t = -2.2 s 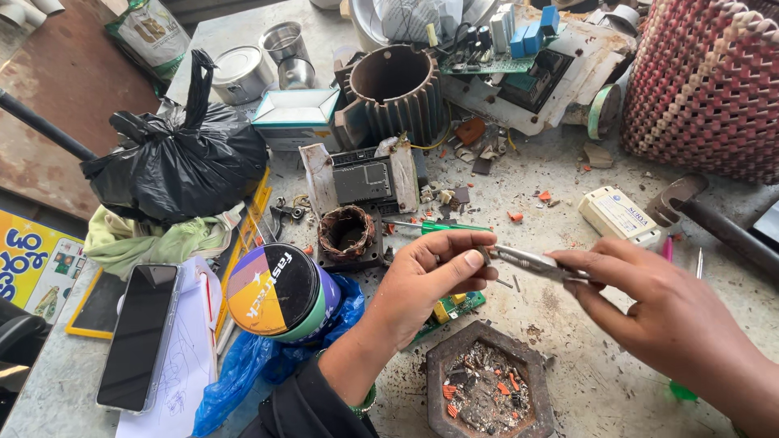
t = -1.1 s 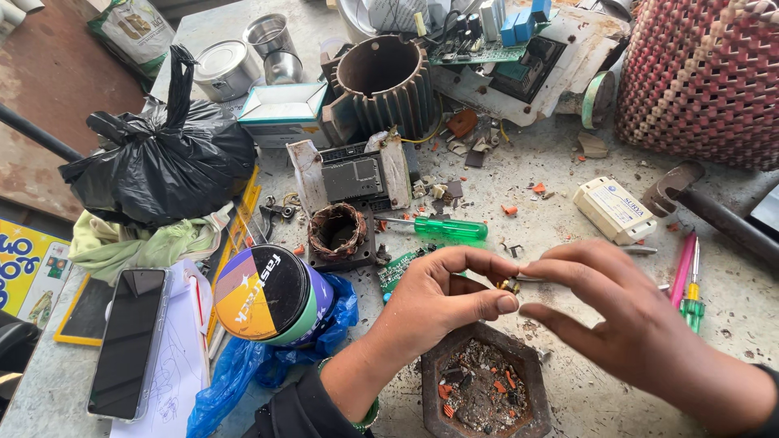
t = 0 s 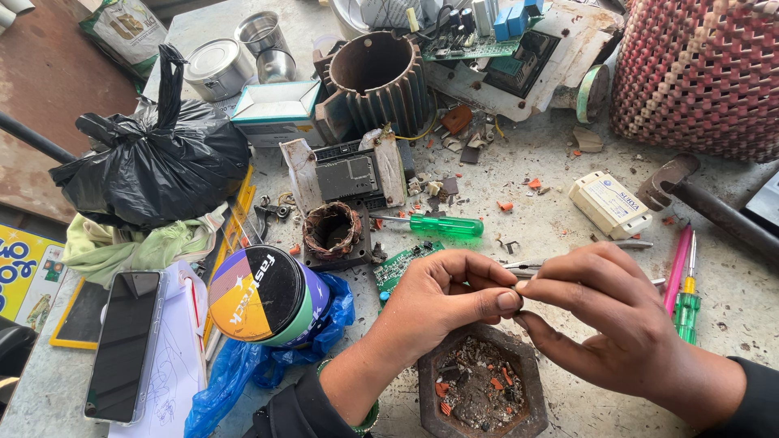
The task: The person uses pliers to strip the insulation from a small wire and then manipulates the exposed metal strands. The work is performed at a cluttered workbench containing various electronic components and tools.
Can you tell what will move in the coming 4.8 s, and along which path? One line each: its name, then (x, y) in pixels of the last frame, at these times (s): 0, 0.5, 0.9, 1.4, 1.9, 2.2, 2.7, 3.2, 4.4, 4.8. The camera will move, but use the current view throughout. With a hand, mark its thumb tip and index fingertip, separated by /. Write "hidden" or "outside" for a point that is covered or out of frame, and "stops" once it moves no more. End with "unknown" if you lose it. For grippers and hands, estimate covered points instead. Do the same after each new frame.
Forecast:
small yellow and black transformer component: (517, 299) (523, 289) (520, 291) (521, 292) (516, 288) (506, 279) (508, 274) (508, 276) (513, 288) (507, 279)
left hand: (505, 294)/(510, 279) (502, 295)/(505, 276) (505, 303)/(493, 286) (511, 311)/(498, 291) (508, 306)/(505, 273) (498, 288)/(506, 266) (494, 288)/(510, 257) (497, 288)/(510, 261) (504, 303)/(513, 280) (507, 300)/(509, 265)
right hand: (525, 317)/(526, 286) (540, 305)/(529, 275) (537, 308)/(544, 287) (536, 308)/(542, 288) (534, 306)/(535, 284) (537, 305)/(533, 274) (531, 286)/(527, 264) (531, 291)/(528, 265) (529, 297)/(528, 273) (538, 301)/(526, 272)

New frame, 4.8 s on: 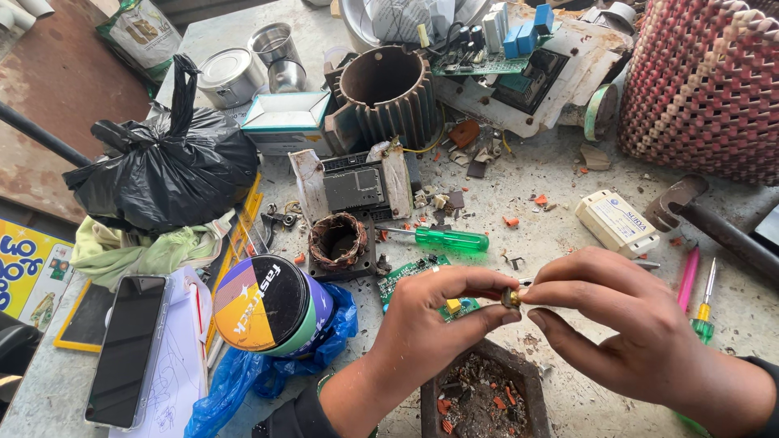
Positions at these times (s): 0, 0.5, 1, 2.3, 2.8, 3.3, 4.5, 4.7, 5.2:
small yellow and black transformer component: (511, 298) (511, 304) (519, 310) (522, 312) (520, 314) (516, 313) (524, 318) stops
left hand: (510, 320)/(513, 284) (507, 318)/(511, 290) (511, 322)/(517, 297) (511, 330)/(519, 304) (508, 329)/(518, 303) (506, 327)/(515, 299) (509, 330)/(529, 302) (507, 332)/(530, 303) (509, 327)/(525, 298)
right hand: (542, 321)/(530, 292) (531, 315)/(527, 298) (531, 314)/(527, 300) (536, 320)/(527, 308) (538, 322)/(525, 307) (536, 321)/(523, 306) stops

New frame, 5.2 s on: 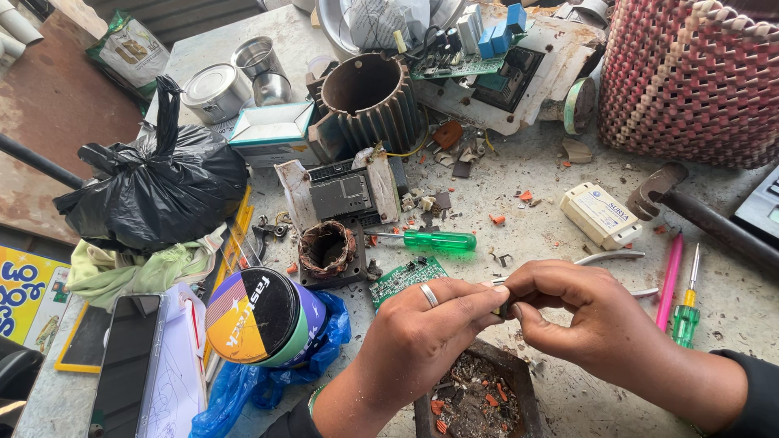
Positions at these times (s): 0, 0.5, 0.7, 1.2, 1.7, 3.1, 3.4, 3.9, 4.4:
metal needle-nose pliers: (601, 255) (601, 255) (601, 255) (601, 255) (542, 280) (529, 288) (536, 295) (537, 292) (507, 311)
small yellow and black transformer component: (506, 309) (499, 294) (502, 303) (502, 303) (465, 268) (449, 252) (467, 268) (457, 258) (459, 259)
left hand: (490, 322)/(504, 292) (489, 306)/(498, 284) (491, 309)/(504, 290) (491, 307)/(505, 291) (452, 268)/(473, 248) (441, 257)/(450, 239) (459, 273)/(469, 252) (453, 268)/(456, 242) (452, 270)/(455, 245)
right hand: (520, 316)/(504, 298) (524, 308)/(516, 283) (525, 318)/(516, 297) (524, 321)/(520, 301) (590, 285)/(555, 264) (540, 325)/(529, 272) (541, 337)/(526, 293) (542, 337)/(531, 283) (516, 364)/(502, 302)

